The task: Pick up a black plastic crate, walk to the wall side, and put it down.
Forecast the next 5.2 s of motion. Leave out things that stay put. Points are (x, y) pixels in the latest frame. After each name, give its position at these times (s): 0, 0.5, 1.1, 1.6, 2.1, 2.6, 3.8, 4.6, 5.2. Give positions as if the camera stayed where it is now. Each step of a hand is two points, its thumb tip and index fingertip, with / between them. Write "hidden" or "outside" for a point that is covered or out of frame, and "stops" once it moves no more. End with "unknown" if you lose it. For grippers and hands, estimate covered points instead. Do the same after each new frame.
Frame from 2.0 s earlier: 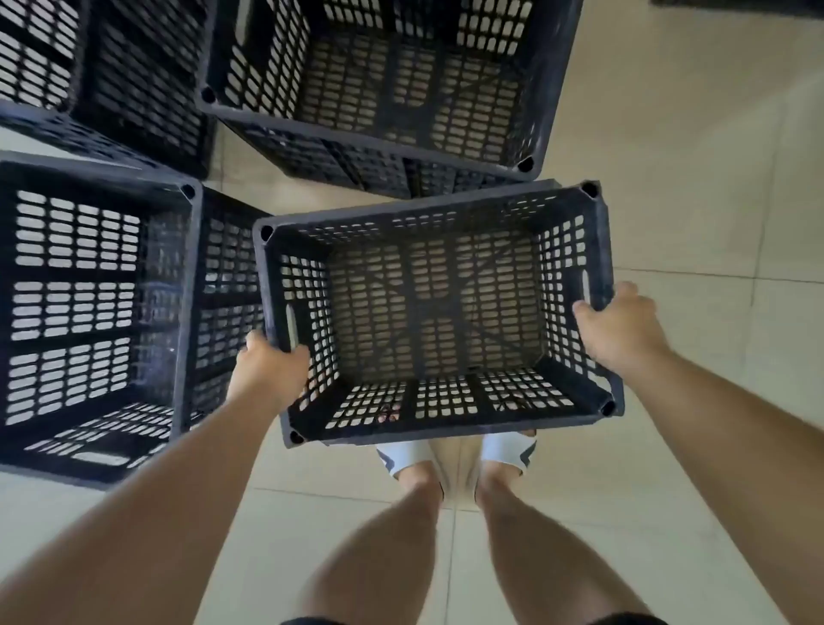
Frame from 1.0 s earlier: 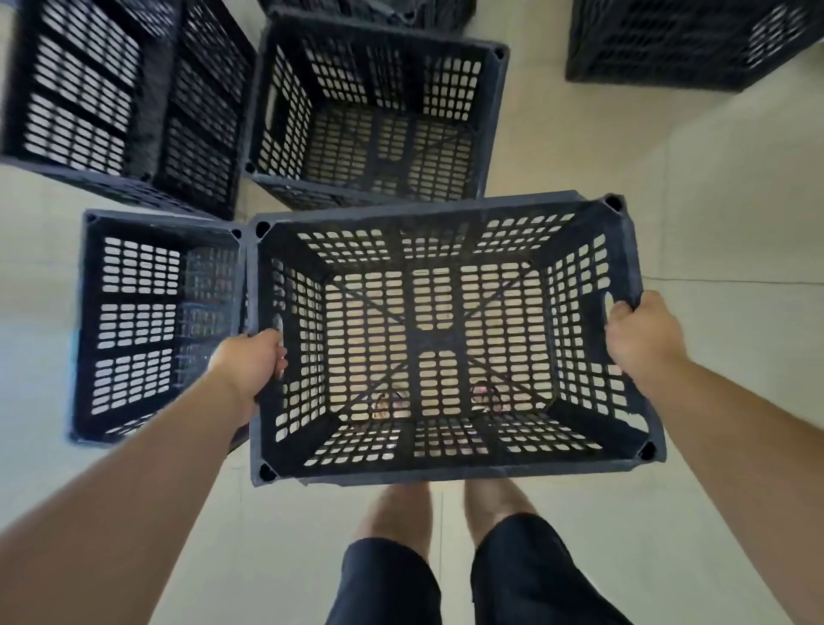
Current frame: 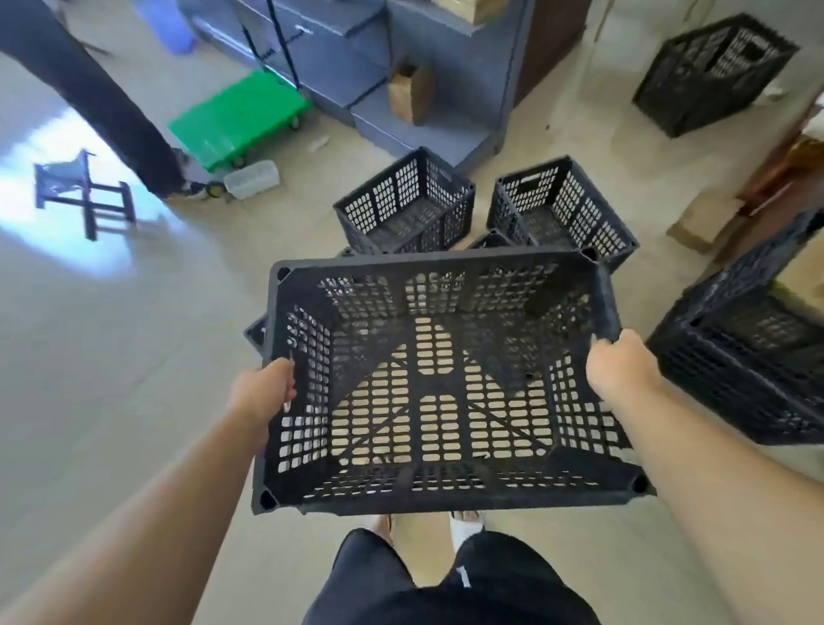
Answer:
black plastic crate: (440, 384) (287, 519) outside outside outside hidden outside outside outside
left hand: (289, 369)/(290, 383) outside outside outside unknown
right hand: (613, 340)/(618, 344) (404, 357)/(415, 344) outside outside outside unknown

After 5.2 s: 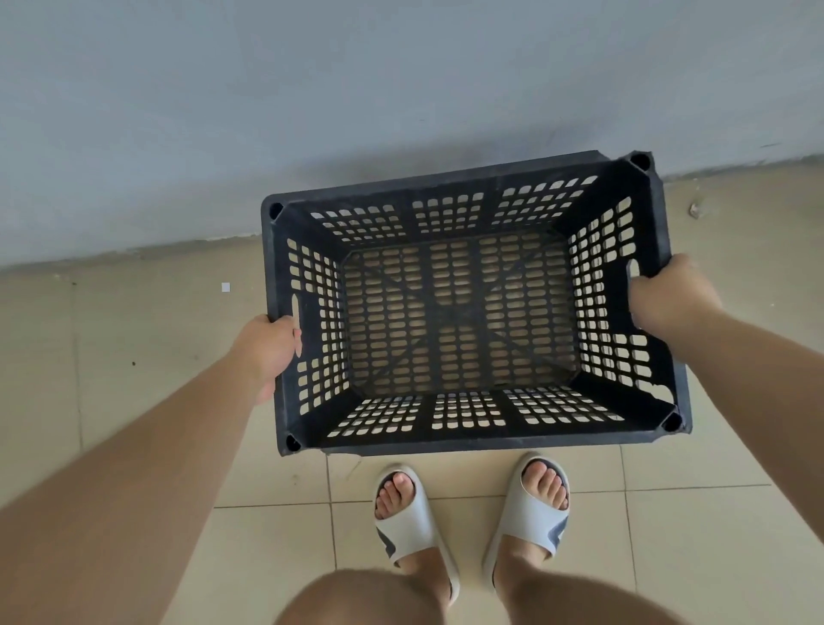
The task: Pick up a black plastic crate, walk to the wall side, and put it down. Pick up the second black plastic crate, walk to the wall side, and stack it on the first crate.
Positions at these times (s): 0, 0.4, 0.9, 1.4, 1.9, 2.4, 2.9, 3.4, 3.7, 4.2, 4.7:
black plastic crate: (463, 312) (509, 319) (509, 319) (509, 319) (509, 319) hidden hidden hidden hidden hidden hidden
left hand: (285, 318)/(291, 322) (336, 352)/(306, 300) unknown
right hand: (637, 280)/(658, 276) (692, 316)/(722, 268) unknown

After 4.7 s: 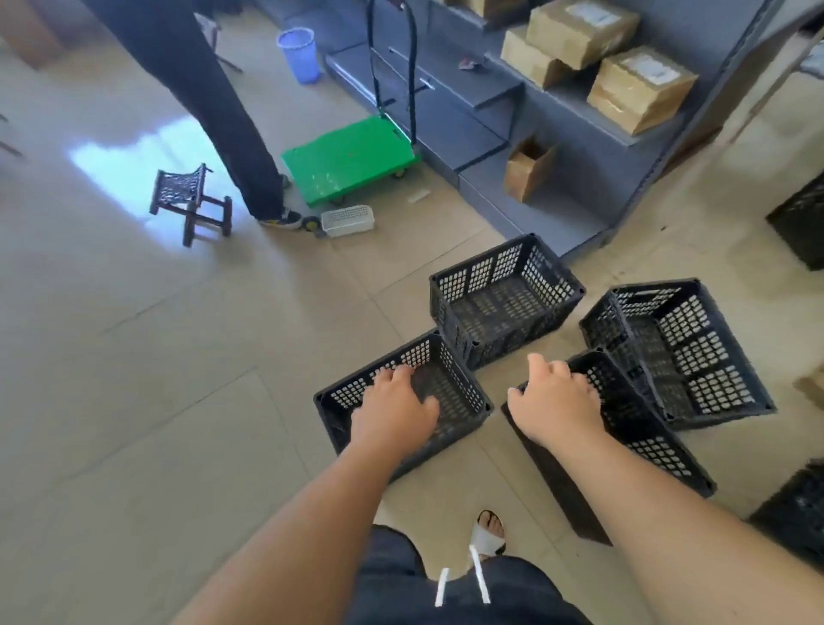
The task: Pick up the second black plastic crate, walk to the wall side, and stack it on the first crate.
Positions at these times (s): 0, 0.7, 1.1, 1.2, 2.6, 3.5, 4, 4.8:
black plastic crate: (406, 403) (406, 403) (406, 403) (406, 403) (407, 409) (394, 390) (380, 468) outside
left hand: (431, 394)/(408, 368) (360, 392)/(344, 388) (367, 421)/(352, 424) (366, 427)/(352, 430) (332, 436)/(339, 439) (282, 462)/(291, 468) outside outside
right hand: (513, 383)/(535, 352) (437, 330)/(450, 315) (451, 358)/(461, 347) (451, 363)/(462, 353) (461, 359)/(467, 363) (461, 294)/(471, 294) (383, 325)/(390, 323) outside

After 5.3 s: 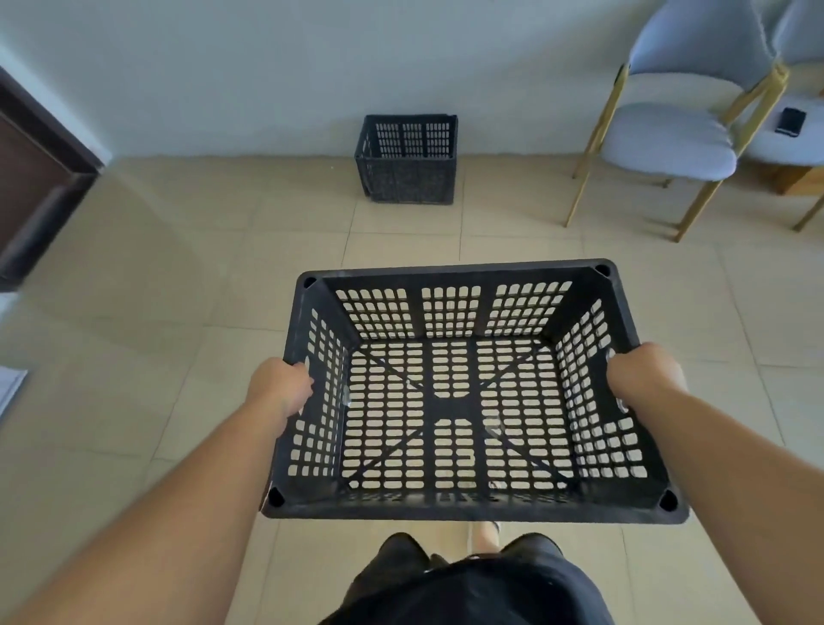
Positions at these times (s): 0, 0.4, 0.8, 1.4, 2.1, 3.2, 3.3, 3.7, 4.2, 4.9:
black plastic crate: (458, 399) (415, 288) (370, 185) (386, 90) (378, 29) (401, 65) (401, 69) (400, 78) stops
left hand: (295, 367)/(305, 378) (278, 283)/(285, 291) (257, 171)/(267, 182) (293, 76)/(299, 85) (305, 23)/(309, 34) (343, 59)/(344, 68) (345, 64)/(346, 71) (346, 74)/(347, 78) stops
right hand: (619, 361)/(624, 366) (544, 240)/(549, 246) (486, 155)/(491, 164) (482, 71)/(486, 81) (453, 12)/(456, 21) (455, 54)/(458, 61) (454, 59)/(458, 65) (451, 69)/(455, 75) (451, 72)/(455, 78) (453, 77)/(457, 83)

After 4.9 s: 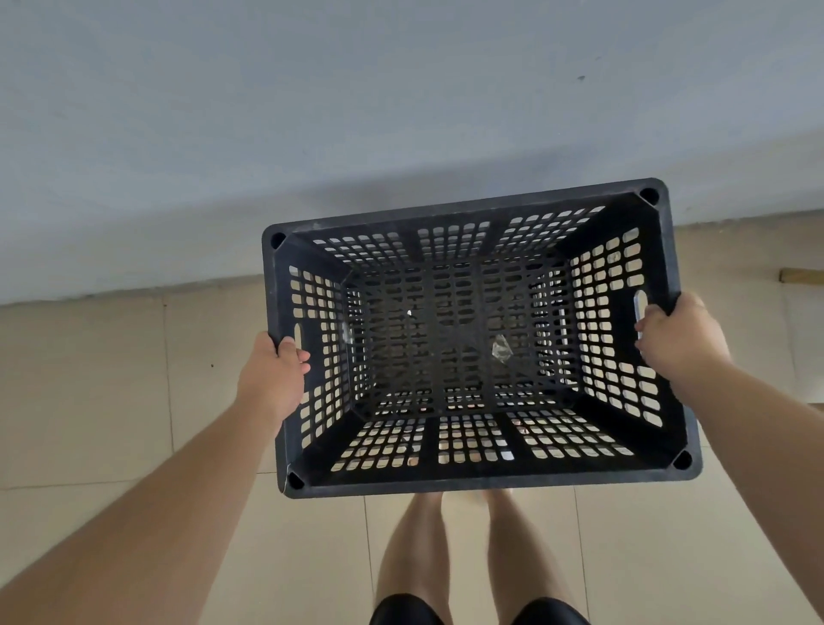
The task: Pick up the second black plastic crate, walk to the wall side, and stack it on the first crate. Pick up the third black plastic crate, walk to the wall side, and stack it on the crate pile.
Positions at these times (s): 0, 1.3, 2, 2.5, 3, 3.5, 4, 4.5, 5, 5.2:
black plastic crate: (471, 340) (490, 366) (490, 366) hidden hidden hidden hidden hidden hidden hidden
left hand: (281, 336)/(292, 344) (491, 353)/(444, 275) unknown
right hand: (653, 308)/(656, 310) (744, 345)/(777, 294) unknown

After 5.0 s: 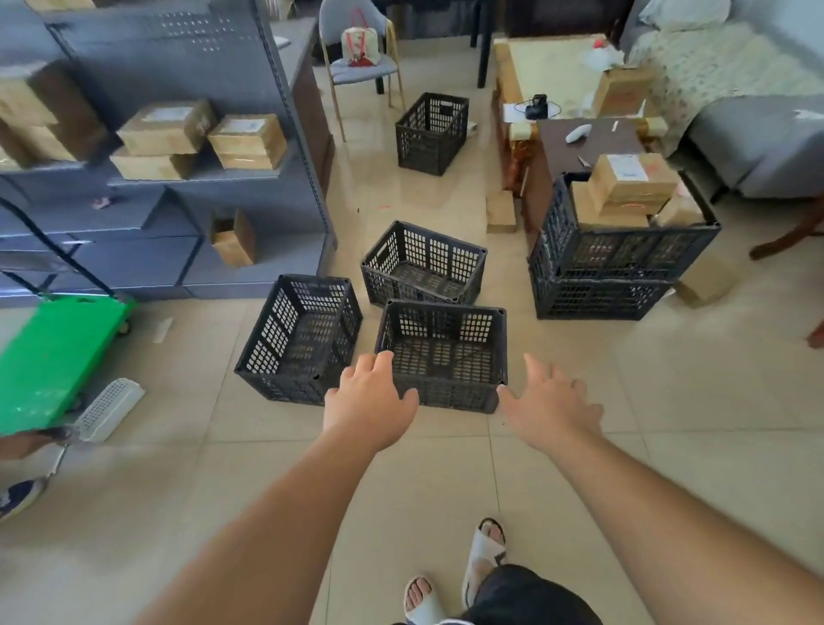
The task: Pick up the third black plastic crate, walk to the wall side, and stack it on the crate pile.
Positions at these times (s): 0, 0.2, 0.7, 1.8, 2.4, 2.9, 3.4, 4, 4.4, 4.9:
black plastic crate: (442, 356) (442, 356) (442, 356) (442, 356) (442, 358) (448, 357) (479, 328) (525, 321) (545, 384) (595, 582)
left hand: (412, 385)/(388, 356) (428, 336)/(407, 308) (420, 285)/(404, 279) (407, 315)/(398, 313) (390, 328)/(378, 329) (388, 324)/(384, 330) (418, 265)/(414, 275) (474, 223)/(467, 234) (539, 245)/(528, 257) (683, 409)/(659, 408)
right hand: (503, 379)/(529, 352) (512, 338)/(535, 323) (493, 278)/(510, 272) (486, 318)/(500, 322) (501, 340)/(507, 345) (514, 339)/(516, 344) (570, 318)/(572, 327) (630, 352)/(633, 369) (646, 487)/(641, 507) outside

